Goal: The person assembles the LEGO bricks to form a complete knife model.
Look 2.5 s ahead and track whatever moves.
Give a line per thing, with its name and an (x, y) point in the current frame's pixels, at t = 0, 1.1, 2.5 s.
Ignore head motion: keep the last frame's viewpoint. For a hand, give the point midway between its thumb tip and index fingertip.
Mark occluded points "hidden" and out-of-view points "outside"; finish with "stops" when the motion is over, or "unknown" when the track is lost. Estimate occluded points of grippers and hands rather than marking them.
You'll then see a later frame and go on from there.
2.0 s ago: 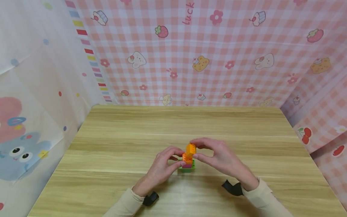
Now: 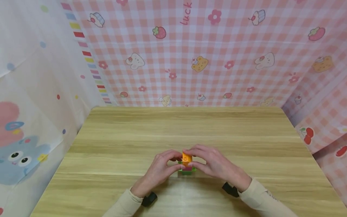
orange sloped LEGO brick: (187, 158) (186, 152) (184, 135)
green, purple and orange LEGO knife body: (187, 168) (187, 167) (185, 155)
left hand: (184, 160) (182, 156) (175, 153)
right hand: (185, 156) (188, 150) (186, 136)

